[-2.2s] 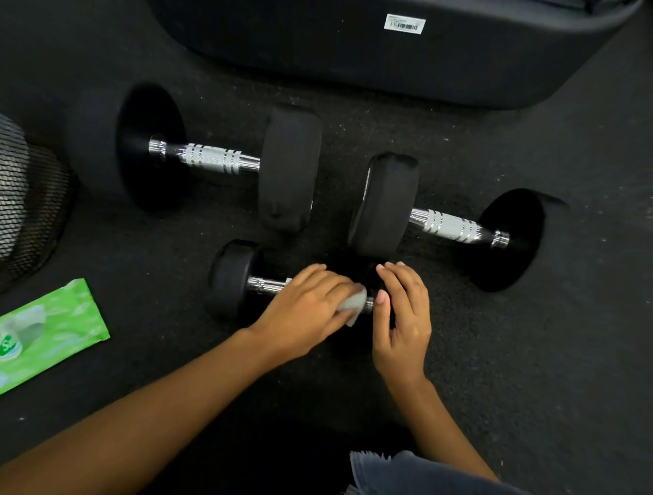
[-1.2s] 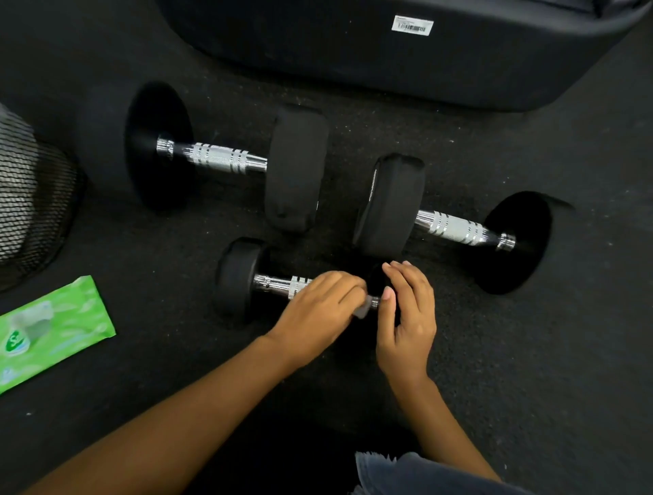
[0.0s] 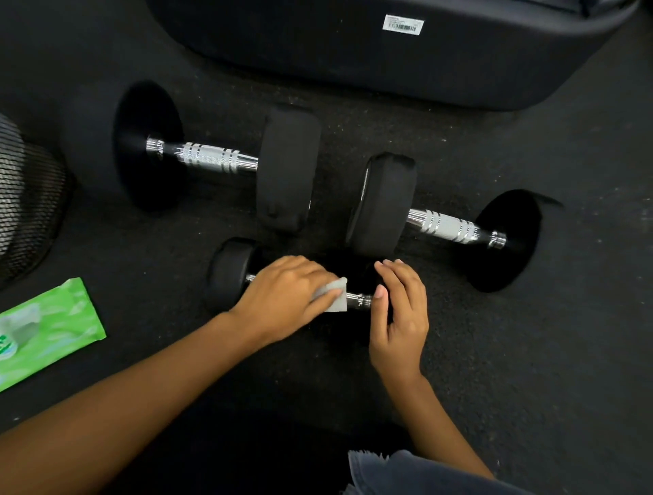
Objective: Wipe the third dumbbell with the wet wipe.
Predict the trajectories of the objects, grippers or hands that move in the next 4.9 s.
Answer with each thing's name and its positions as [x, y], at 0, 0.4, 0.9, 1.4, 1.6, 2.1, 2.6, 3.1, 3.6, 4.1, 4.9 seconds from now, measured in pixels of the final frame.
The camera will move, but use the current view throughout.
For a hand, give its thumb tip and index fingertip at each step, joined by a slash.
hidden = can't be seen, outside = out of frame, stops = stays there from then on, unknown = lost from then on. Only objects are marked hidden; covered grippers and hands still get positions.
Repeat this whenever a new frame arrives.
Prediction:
white wet wipe: [333, 295] [347, 297] [348, 294] [351, 288] [365, 296] [361, 303] [363, 303] [360, 304] [368, 294] [365, 295] [367, 288]
left hand: [338, 291]/[331, 286] [356, 279]/[350, 276] [351, 276]/[340, 280] [351, 271]/[339, 280] [373, 285]/[360, 286] [354, 308]/[357, 295] [352, 302]/[358, 296] [350, 304]/[350, 295] [367, 281]/[355, 288] [365, 278]/[354, 292] [373, 275]/[358, 282]

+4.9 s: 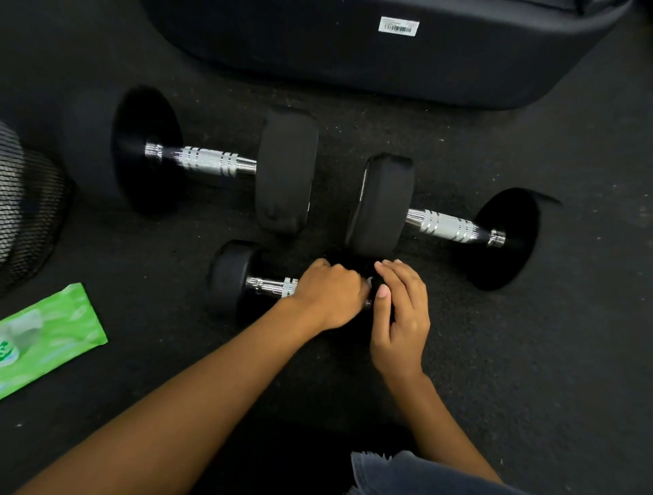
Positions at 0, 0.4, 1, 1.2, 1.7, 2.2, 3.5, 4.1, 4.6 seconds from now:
white wet wipe: [367, 289] [362, 306] [355, 310] [360, 309] [346, 301] [352, 297] [363, 308] [340, 301] [361, 300]
left hand: [373, 275]/[358, 283] [358, 309]/[360, 295] [341, 304]/[350, 300] [350, 306]/[358, 300] [347, 287]/[341, 284] [352, 277]/[353, 276] [356, 305]/[360, 302] [336, 308]/[338, 291] [362, 287]/[357, 292]

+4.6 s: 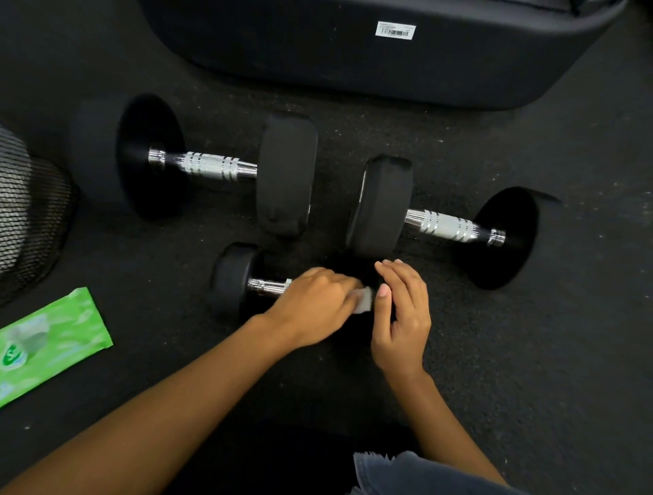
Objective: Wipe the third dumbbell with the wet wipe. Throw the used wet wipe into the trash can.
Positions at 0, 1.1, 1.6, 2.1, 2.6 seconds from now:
white wet wipe: [361, 300] [332, 276] [245, 179] outside outside
left hand: [363, 287]/[357, 292] [335, 291]/[340, 258] [234, 165]/[255, 156] outside outside
right hand: [388, 284]/[380, 264] [380, 279]/[374, 258] [256, 177]/[246, 177] outside outside

